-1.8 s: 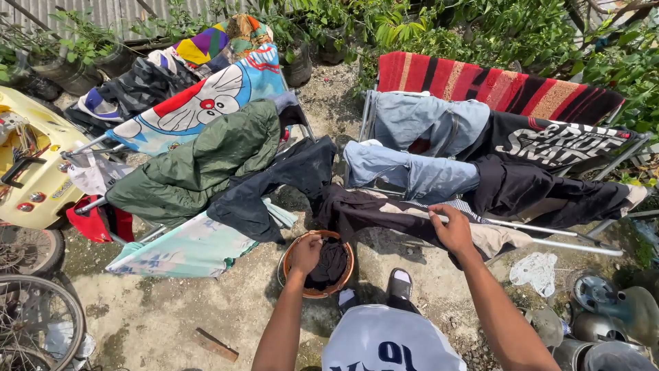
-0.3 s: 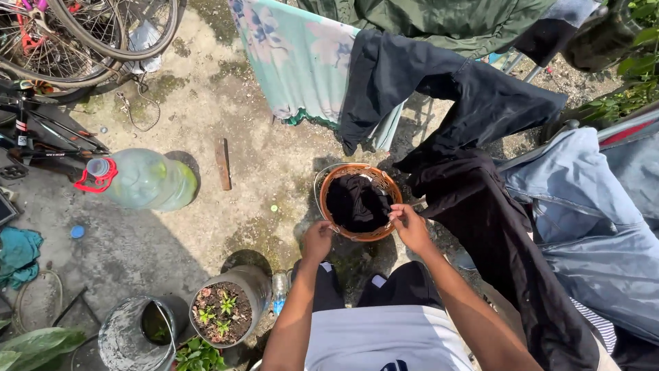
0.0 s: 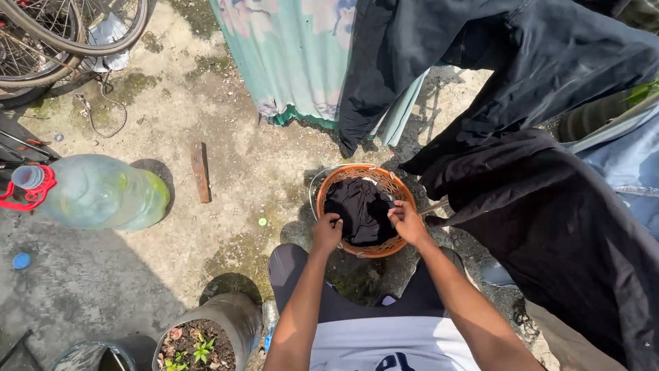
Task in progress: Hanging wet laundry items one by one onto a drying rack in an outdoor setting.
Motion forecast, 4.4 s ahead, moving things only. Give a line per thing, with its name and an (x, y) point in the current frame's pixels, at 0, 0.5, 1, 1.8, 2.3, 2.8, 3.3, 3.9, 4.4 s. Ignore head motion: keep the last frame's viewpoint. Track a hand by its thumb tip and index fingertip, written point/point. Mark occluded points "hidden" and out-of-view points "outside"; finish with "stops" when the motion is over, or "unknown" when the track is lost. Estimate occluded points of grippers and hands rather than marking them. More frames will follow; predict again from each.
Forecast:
black shorts: (360, 210) (365, 212) (362, 212) (378, 180) (380, 186) (360, 196) (359, 200) (364, 191) (386, 159)
left hand: (340, 220)/(339, 216) (355, 224)/(350, 215) (355, 233)/(353, 222) (348, 200)/(351, 193) (365, 193)/(359, 209) (354, 163)/(338, 151) (321, 164)/(306, 156) (350, 173)/(353, 185) (373, 134)/(378, 143)
right hand: (389, 215)/(395, 204) (378, 240)/(375, 224) (378, 231)/(381, 228) (429, 152)/(430, 149) (433, 149)/(434, 149) (374, 196)/(389, 172) (393, 189)/(387, 185) (403, 170)/(394, 160) (418, 179)/(421, 171)

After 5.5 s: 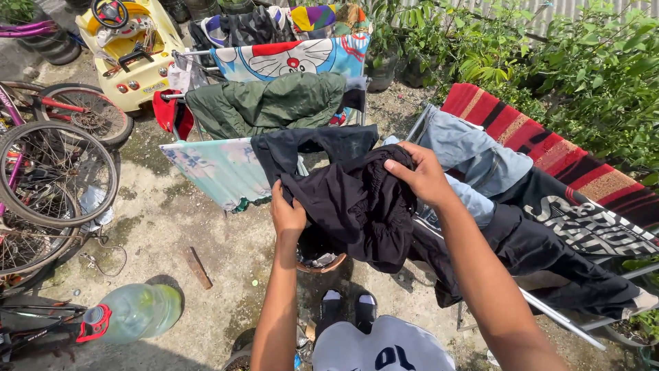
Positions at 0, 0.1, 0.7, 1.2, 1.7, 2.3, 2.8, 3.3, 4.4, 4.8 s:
black shorts: (355, 206) (356, 205) (380, 200) (418, 224) (541, 300) (568, 294) (539, 295) (524, 312) (506, 303) (517, 295)
left hand: (293, 196)/(283, 183) (298, 192)/(286, 175) (358, 153)/(373, 144) (422, 144)/(433, 144) (502, 250)/(537, 233) (558, 234)/(567, 224) (522, 269)/(526, 261) (532, 293)/(505, 275) (504, 267)/(469, 261) (482, 252)/(478, 254)
right hand: (382, 162)/(382, 159) (380, 161)/(380, 159) (428, 185)/(432, 159) (477, 257)/(469, 243) outside outside (593, 321)/(626, 321) (591, 322)/(575, 326) (574, 326)/(579, 328) (642, 336)/(641, 338)

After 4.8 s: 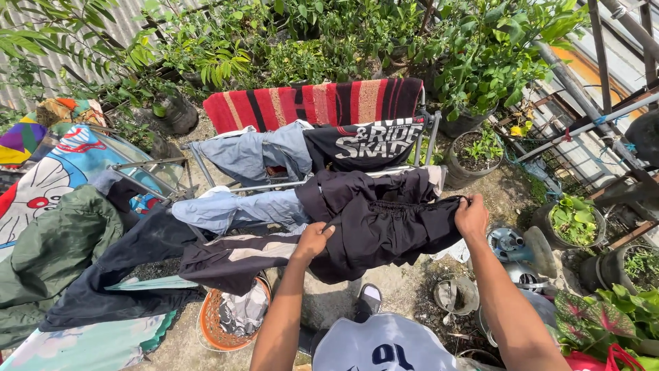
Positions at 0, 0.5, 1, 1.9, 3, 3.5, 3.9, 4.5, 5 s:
black shorts: (383, 233) (381, 246) (381, 246) (395, 238) stops
dark garment with beige panels: (237, 259) (237, 259) (237, 259) (237, 259) (263, 252) (263, 245) (258, 250) stops
left hand: (331, 228)/(332, 230) (339, 231)/(339, 228) (337, 243)/(338, 244) (201, 300)/(207, 296) (197, 276)/(197, 267) (201, 275)/(193, 260) (201, 277)/(194, 263) (201, 287)/(191, 271) (201, 284)/(194, 269)
right hand: (464, 198)/(467, 198) (418, 208)/(419, 204) (406, 223)/(410, 229) (275, 250)/(280, 247) (272, 262)/(276, 260) (278, 246)/(278, 250) (264, 259)/(263, 257) (271, 247)/(271, 251) (281, 250)/(283, 254)

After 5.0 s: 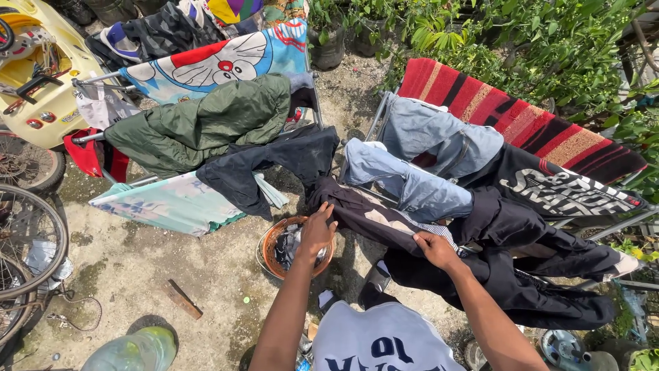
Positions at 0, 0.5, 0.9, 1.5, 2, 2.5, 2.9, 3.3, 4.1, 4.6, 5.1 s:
light blue denim shorts: (405, 181) (405, 181) (405, 181) (405, 181) (402, 176) (398, 178) (403, 175) (407, 173) (412, 129) stops
dark garment with beige panels: (371, 217) (370, 218) (370, 217) (395, 220) stops
dark trousers with pale end: (530, 231) (530, 231) (530, 231) (530, 231) (530, 231) (530, 231) (530, 231) (530, 231) (536, 223) (549, 210) (572, 191)
left hand: (334, 223)/(331, 206) (333, 223)/(332, 207) (331, 216)/(330, 206) (348, 186)/(346, 177) (363, 163)/(342, 156) (353, 157)/(341, 161) (358, 153)/(350, 160) (378, 136)/(370, 150) (394, 75)/(383, 94) (395, 75)/(384, 95) (400, 77)/(390, 95)
right hand: (414, 237)/(410, 241) (413, 234)/(409, 239) (412, 234)/(409, 238) (464, 201)/(468, 213) (465, 197)/(463, 208) (459, 196)/(458, 214) (458, 191)/(457, 209) (454, 191)/(456, 208) (483, 207)/(481, 201) (477, 205)/(480, 204) (482, 199)/(483, 197)

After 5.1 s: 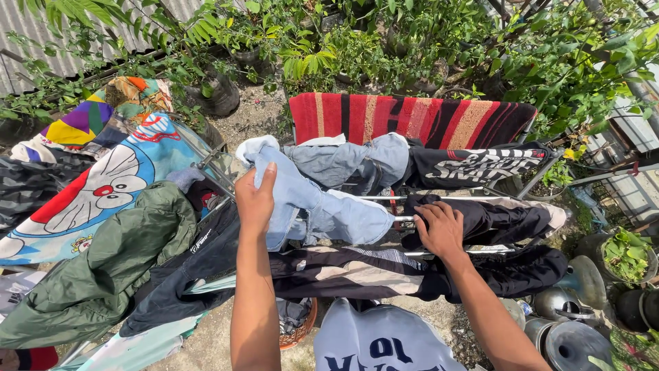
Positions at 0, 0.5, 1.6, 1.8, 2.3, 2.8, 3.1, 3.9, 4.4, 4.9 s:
light blue denim shorts: (314, 204) (314, 202) (371, 13) outside outside (346, 20) (353, 50) (363, 82) (369, 105) (366, 164)
left hand: (271, 165)/(269, 190) (259, 161)/(262, 186) outside outside outside outside outside (175, 20)/(180, 7) (207, 42)/(211, 35) (283, 140)/(284, 143)
right hand: (416, 216)/(416, 210) (396, 198)/(395, 208) outside outside unknown

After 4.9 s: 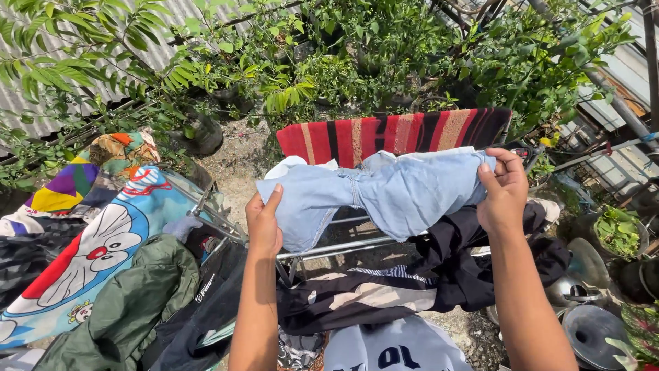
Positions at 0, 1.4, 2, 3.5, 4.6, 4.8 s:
light blue denim shorts: (366, 194) (360, 217) (357, 212) (343, 210) (346, 218) (339, 218)
left hand: (280, 183)/(282, 186) (323, 211)/(305, 215) (301, 215)/(294, 216) (307, 195)/(297, 206) (291, 210)/(285, 209) (296, 210)/(291, 208)
right hand: (483, 164)/(491, 152) (399, 212)/(407, 204) (380, 199)/(393, 195) (357, 201)/(356, 202) (349, 203)/(347, 200) (379, 203)/(378, 201)

